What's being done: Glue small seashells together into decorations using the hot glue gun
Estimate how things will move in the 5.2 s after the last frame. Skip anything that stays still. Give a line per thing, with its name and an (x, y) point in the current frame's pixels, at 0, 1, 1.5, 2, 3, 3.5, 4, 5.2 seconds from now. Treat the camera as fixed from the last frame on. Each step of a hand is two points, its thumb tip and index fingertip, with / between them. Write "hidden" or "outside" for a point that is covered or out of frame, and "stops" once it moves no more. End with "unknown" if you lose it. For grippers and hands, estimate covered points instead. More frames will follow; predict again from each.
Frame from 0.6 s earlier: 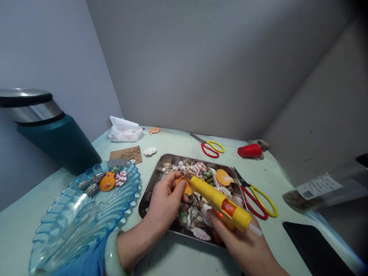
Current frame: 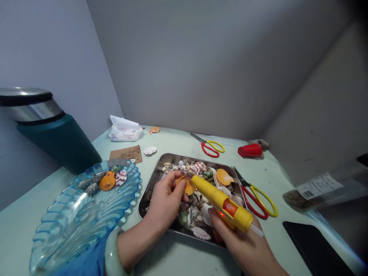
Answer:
yellow hot glue gun: (223, 203) (226, 203) (234, 203) (241, 192) (237, 193) (235, 191) stops
orange scallop shell: (186, 185) (183, 180) (184, 181) (201, 194) (203, 201) (201, 201) (202, 202) (206, 205)
left hand: (188, 179)/(188, 180) (185, 175)/(182, 174) (185, 175)/(183, 174) (204, 189)/(201, 190) (204, 193)/(203, 200) (202, 193)/(201, 204) (202, 194)/(202, 203) (207, 195)/(209, 199)
right hand: (213, 212)/(214, 218) (213, 211)/(214, 217) (214, 208)/(214, 204) (218, 194)/(217, 196) (216, 198)/(218, 205) (215, 197)/(218, 208) (214, 197)/(218, 208) (214, 198)/(216, 204)

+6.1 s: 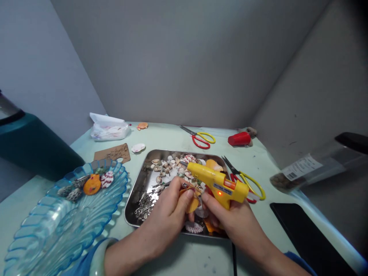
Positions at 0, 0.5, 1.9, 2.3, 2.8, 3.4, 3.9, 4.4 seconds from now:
orange scallop shell: (192, 200) (191, 200) (190, 195) (190, 195) (190, 195) (191, 193) (186, 187) (180, 183)
left hand: (193, 189)/(194, 197) (193, 189)/(194, 196) (190, 179)/(187, 189) (190, 180)/(196, 185) (190, 181)/(196, 187) (194, 186)/(193, 187) (188, 180)/(185, 179) (179, 176)/(177, 177)
right hand: (202, 193)/(202, 199) (202, 192)/(202, 195) (203, 191)/(202, 190) (203, 191)/(202, 192) (204, 192)/(202, 190) (206, 186)/(204, 186) (206, 187)/(204, 190) (205, 197)/(204, 202)

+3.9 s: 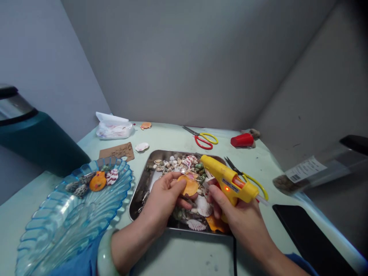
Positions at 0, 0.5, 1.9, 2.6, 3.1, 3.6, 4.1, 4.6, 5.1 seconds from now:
yellow hot glue gun: (229, 179) (227, 185) (220, 193) (240, 187) (241, 190) (242, 194) (241, 197) (234, 184) (223, 183)
orange scallop shell: (189, 186) (184, 181) (180, 181) (177, 176) (169, 185) (188, 192) (195, 212) (192, 226) (171, 177)
left hand: (192, 179)/(188, 178) (183, 175)/(180, 175) (181, 175)/(177, 176) (176, 172)/(174, 169) (165, 194)/(166, 176) (182, 206)/(186, 183) (188, 207)/(186, 189) (185, 225)/(187, 210) (171, 173)/(168, 172)
right hand: (210, 186)/(207, 190) (208, 195)/(207, 200) (205, 201)/(208, 218) (217, 193)/(217, 192) unknown

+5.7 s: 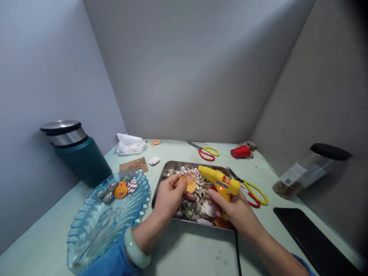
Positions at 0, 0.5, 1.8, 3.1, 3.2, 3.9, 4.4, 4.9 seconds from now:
yellow hot glue gun: (220, 182) (221, 174) (218, 178) (215, 190) (215, 190) (215, 192) stops
left hand: (190, 180)/(191, 181) (196, 182)/(196, 184) (196, 182)/(194, 187) (189, 181)/(189, 189) stops
right hand: (208, 188)/(208, 190) (206, 179)/(207, 181) (207, 184)/(206, 188) (206, 199)/(203, 197) stops

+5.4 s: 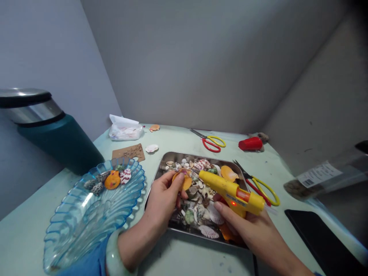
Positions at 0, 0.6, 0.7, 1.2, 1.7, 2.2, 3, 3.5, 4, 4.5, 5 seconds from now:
yellow hot glue gun: (232, 193) (227, 195) (227, 196) (227, 196) (227, 198) (228, 197) (229, 194) (224, 198) (225, 197) (229, 197) (223, 198)
orange scallop shell: (183, 181) (188, 186) (189, 187) (191, 190) (190, 189) (189, 187) (186, 182) (188, 185) stops
left hand: (186, 174)/(188, 178) (192, 177)/(193, 184) (192, 178)/(194, 186) (193, 181)/(194, 191) (192, 180)/(193, 190) (191, 179)/(192, 188) (194, 182)/(192, 184) (196, 185)/(193, 190) (196, 185)/(192, 193) stops
right hand: (215, 200)/(211, 192) (213, 204)/(209, 200) (214, 204)/(208, 198) (212, 204)/(206, 195) (212, 206)/(206, 194) (213, 205)/(207, 195) (214, 202)/(209, 194) (210, 206)/(205, 195) (211, 205)/(206, 195) (213, 204)/(208, 193) (209, 206)/(204, 198)

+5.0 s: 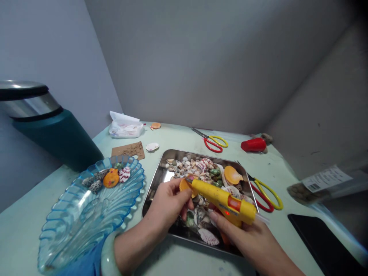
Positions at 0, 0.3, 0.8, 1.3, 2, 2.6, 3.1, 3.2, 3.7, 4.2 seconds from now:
yellow hot glue gun: (225, 202) (226, 202) (229, 202) (228, 199) (232, 197) (231, 174) (232, 176) (230, 178) (229, 182) (240, 187)
orange scallop shell: (187, 187) (188, 188) (188, 187) (188, 186) (186, 185) (191, 188) (194, 192) (193, 193) (191, 195) (184, 189)
left hand: (196, 189)/(193, 195) (196, 188)/(193, 196) (196, 188)/(194, 198) (197, 187)/(196, 193) (193, 182)/(191, 189) (197, 186)/(197, 186) (205, 190)/(200, 190) (203, 187)/(199, 192) (201, 185)/(198, 196) (196, 179)/(192, 185)
right hand: (210, 210)/(205, 200) (210, 210)/(206, 201) (213, 208)/(210, 197) (213, 206)/(210, 199) (216, 203)/(213, 195) (211, 183)/(210, 181) (212, 185)/(210, 184) (210, 187)/(209, 188) (209, 190)/(207, 192) (223, 195)/(217, 196)

